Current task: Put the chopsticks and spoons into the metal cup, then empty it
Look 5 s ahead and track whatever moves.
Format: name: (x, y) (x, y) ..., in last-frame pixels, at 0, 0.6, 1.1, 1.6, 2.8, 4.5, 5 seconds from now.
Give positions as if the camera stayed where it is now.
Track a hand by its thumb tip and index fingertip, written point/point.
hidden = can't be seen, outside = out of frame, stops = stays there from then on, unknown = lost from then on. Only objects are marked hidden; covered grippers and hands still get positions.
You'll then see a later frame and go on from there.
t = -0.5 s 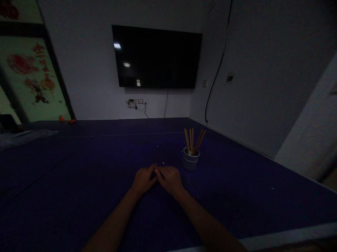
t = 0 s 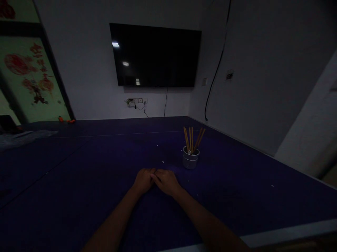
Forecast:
metal cup: (190, 158) (190, 158) (190, 158) (190, 158) (191, 156) (155, 165) (121, 157)
bunch of wooden chopsticks: (192, 140) (192, 140) (192, 140) (192, 140) (192, 140) (148, 148) (112, 144)
white ceramic spoon: (189, 152) (189, 152) (189, 152) hidden (189, 151) (158, 161) (127, 151)
metal spoons: hidden hidden hidden hidden hidden (163, 156) (128, 145)
right hand: (151, 175)/(153, 179) (151, 175)/(154, 180) (151, 176)/(154, 180) (174, 159)/(179, 150) (182, 156)/(202, 154) (151, 174)/(157, 157) (152, 174)/(161, 155)

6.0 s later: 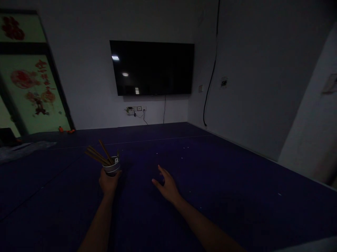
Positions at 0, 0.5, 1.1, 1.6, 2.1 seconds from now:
left hand: (120, 170)/(107, 166) (121, 169)/(110, 164) (108, 160)/(97, 160) (111, 151)/(107, 149) (114, 153)/(108, 147)
right hand: (154, 181)/(158, 166) (169, 166)/(174, 178) (172, 165)/(177, 177) stops

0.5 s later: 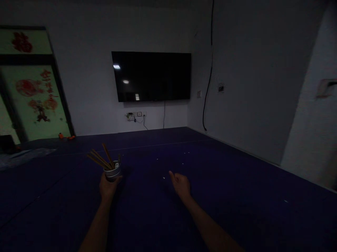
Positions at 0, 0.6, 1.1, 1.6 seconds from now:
left hand: (120, 175)/(109, 171) (107, 166)/(97, 166) (110, 157)/(107, 155) (113, 159)/(107, 154)

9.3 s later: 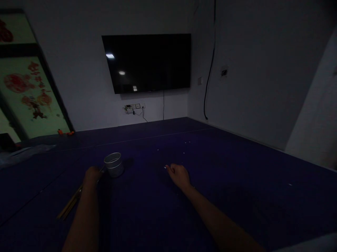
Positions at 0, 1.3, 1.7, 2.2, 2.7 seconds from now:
left hand: (102, 172)/(100, 175) (84, 154)/(84, 156) (139, 161)/(136, 174) (156, 185)/(153, 197) (157, 188)/(154, 198)
right hand: (167, 166)/(172, 175) (166, 166)/(172, 175) (167, 165)/(169, 174) (163, 179)/(168, 186) (159, 190)/(165, 195)

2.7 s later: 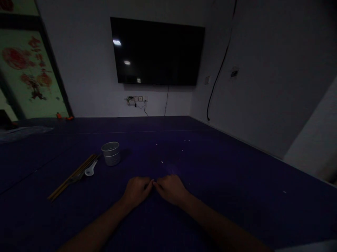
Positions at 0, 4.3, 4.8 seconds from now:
left hand: (152, 181)/(148, 190) (84, 169)/(81, 172) (81, 172)/(79, 173)

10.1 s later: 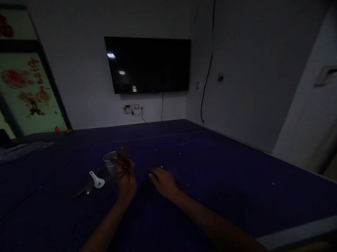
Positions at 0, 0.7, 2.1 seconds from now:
bunch of wooden chopsticks: (123, 165) (142, 183) (143, 188)
left hand: (133, 164)/(130, 162) (148, 178)/(146, 175) (141, 180)/(144, 174)
right hand: (150, 175)/(147, 170) (142, 188)/(142, 197) (148, 186)/(151, 190)

